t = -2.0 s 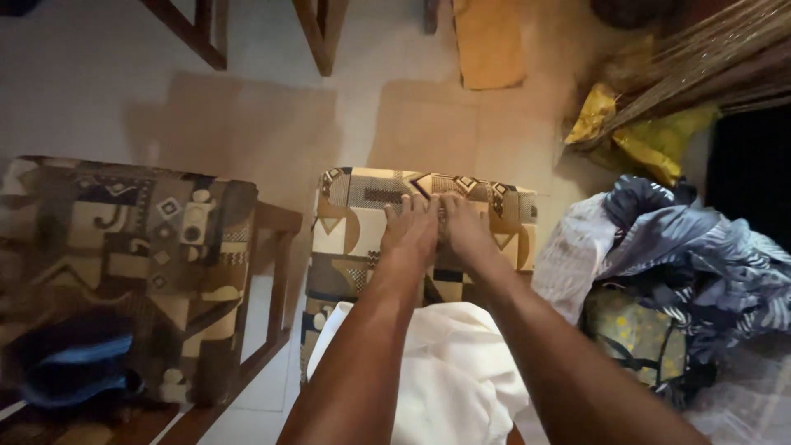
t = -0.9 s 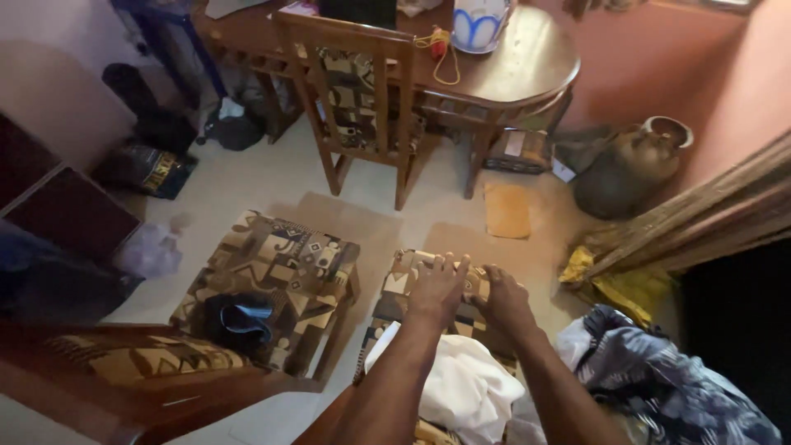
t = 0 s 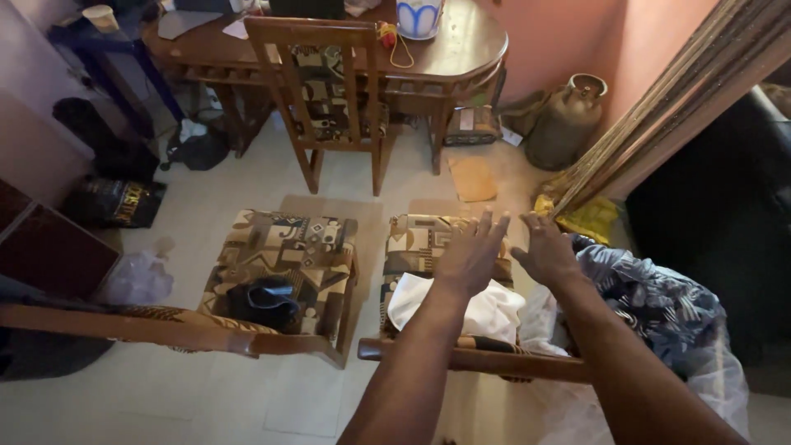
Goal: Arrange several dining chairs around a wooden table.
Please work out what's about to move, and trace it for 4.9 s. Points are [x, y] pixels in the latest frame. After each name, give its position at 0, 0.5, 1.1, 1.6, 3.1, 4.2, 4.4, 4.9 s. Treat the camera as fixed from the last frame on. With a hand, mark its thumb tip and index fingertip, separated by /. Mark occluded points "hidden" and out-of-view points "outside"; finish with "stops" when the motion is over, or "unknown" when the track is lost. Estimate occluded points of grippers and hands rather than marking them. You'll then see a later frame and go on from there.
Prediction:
wooden dining chair with patterned cushion: [451, 309] [451, 309] [451, 309] [451, 290] [471, 300] [478, 319] [480, 312] [500, 318]
left hand: [485, 255]/[503, 214] [510, 300]/[497, 241] [541, 363]/[515, 275] [513, 358]/[512, 296] [432, 408]/[453, 349] [400, 428]/[404, 364] [435, 380]/[440, 373] [515, 425]/[512, 408]
right hand: [512, 251]/[524, 216] [496, 282]/[508, 253] [519, 293]/[522, 276] [563, 375]/[545, 338] [488, 409]/[496, 349] [434, 390]/[425, 353] [458, 405]/[463, 378] [541, 436]/[536, 411]

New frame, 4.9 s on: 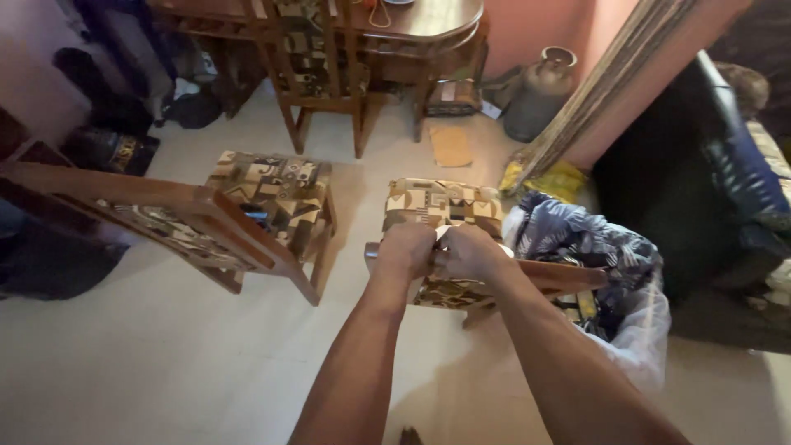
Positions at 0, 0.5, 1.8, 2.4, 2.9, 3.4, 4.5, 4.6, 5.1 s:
wooden dining chair with patterned cushion: [455, 253] [433, 250] [406, 242] stops
wooden dining chair with patterned cushion: [232, 225] [232, 225] [228, 211] [232, 214] [288, 234] [297, 248] [271, 227] [268, 223] [263, 222]
left hand: [424, 266]/[422, 254] [319, 235]/[327, 231] [137, 190]/[148, 137] [140, 182]/[164, 173] [244, 218]/[261, 213] [259, 246]/[265, 236] [238, 219]/[252, 202] [240, 223]/[247, 204] [241, 222]/[243, 201]
right hand: [438, 265]/[438, 252] [355, 236]/[380, 228] [128, 171]/[154, 158] [169, 202]/[192, 190] [299, 231]/[310, 227] [278, 255]/[292, 227] [251, 225]/[275, 204] [250, 224]/[272, 202] [249, 224]/[272, 199]

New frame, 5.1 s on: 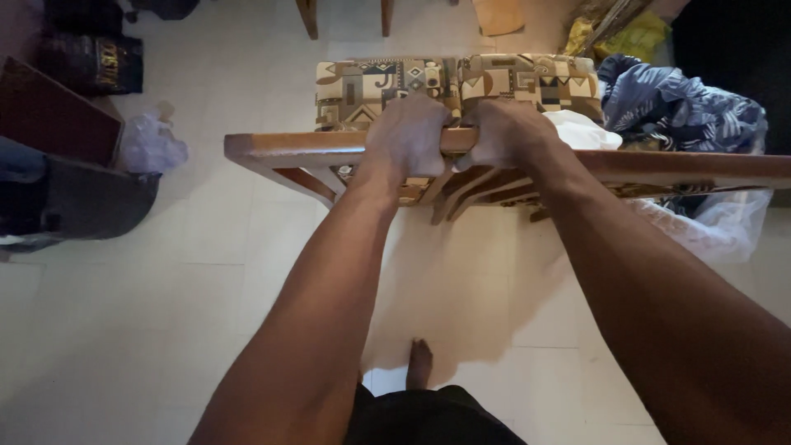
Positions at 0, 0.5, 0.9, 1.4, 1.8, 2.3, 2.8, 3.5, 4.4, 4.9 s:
wooden dining chair with patterned cushion: [381, 142] [375, 140] [376, 140] [379, 141] [380, 142] [382, 142] [383, 167] [447, 164] stops
left hand: [447, 169]/[437, 138] [434, 160]/[433, 134] [439, 163]/[431, 137] [444, 163]/[433, 137] [445, 164]/[435, 135] [436, 156]/[436, 139] [390, 170]/[367, 142] [145, 87]/[145, 4] outside outside
right hand: [460, 171]/[466, 129] [457, 167]/[466, 127] [456, 168]/[467, 134] [457, 169]/[469, 129] [458, 170]/[472, 139] [465, 167]/[466, 124] [418, 174]/[407, 113] [243, 78]/[241, 36] outside outside

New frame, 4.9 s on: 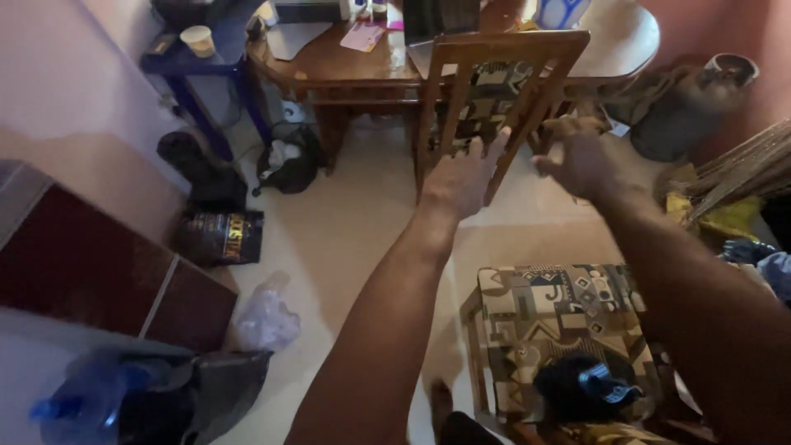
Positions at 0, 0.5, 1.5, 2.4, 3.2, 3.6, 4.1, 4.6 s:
wooden dining chair with patterned cushion: [488, 111] [488, 111] [488, 111] [486, 116] [462, 134] [433, 144] [423, 160] [415, 175]
left hand: [483, 192]/[507, 124] [438, 150]/[462, 103] [474, 41]/outside [478, 50]/[483, 45] [440, 75]/[449, 61] [404, 103]/[411, 93] [398, 119]/[390, 121] [371, 147]/[372, 141]
right hand: [535, 164]/[548, 126] [485, 151]/[482, 123] [499, 45]/[507, 5] [498, 40]/[492, 39] [467, 66]/[459, 62] [426, 90]/[420, 86] [417, 118]/[409, 119] [383, 121]/[388, 122]

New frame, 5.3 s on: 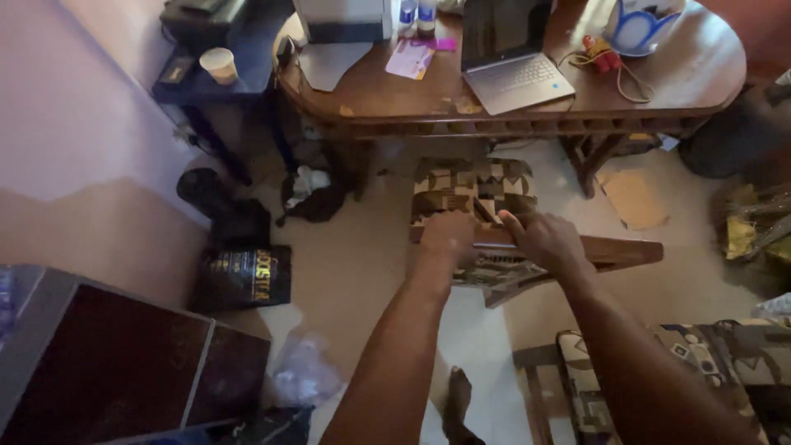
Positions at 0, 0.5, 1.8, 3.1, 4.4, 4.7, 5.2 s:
wooden dining chair with patterned cushion: [492, 241] [481, 235] [494, 377] outside outside outside outside
left hand: [467, 253]/[460, 242] [458, 249]/[457, 233] [459, 397]/[458, 374] outside outside outside outside
right hand: [501, 215]/[520, 235] [490, 256]/[490, 225] [522, 400]/[505, 376] outside outside outside outside

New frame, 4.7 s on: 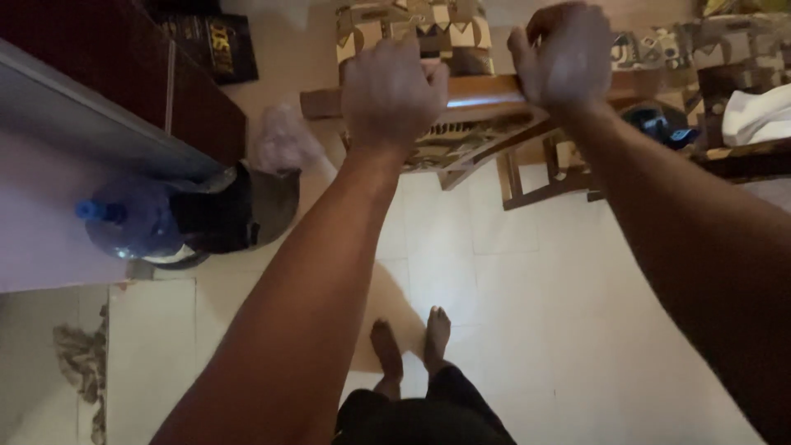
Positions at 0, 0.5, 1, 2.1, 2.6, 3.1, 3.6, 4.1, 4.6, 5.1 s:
wooden dining chair with patterned cushion: [624, 121] [624, 121] [624, 121] [624, 121] [624, 121] [643, 135] [646, 137] [644, 132] [623, 79] [607, 7]
wooden dining chair with patterned cushion: [445, 99] [437, 98] [422, 105] [384, 97] stops
left hand: [424, 57]/[413, 64] [416, 67]/[399, 71] [389, 67]/[371, 68] [628, 51]/[636, 32] outside outside outside outside outside outside
right hand: [515, 32]/[527, 46] [504, 34]/[516, 60] [467, 52]/[480, 71] [745, 65]/[743, 57] outside outside outside outside outside outside

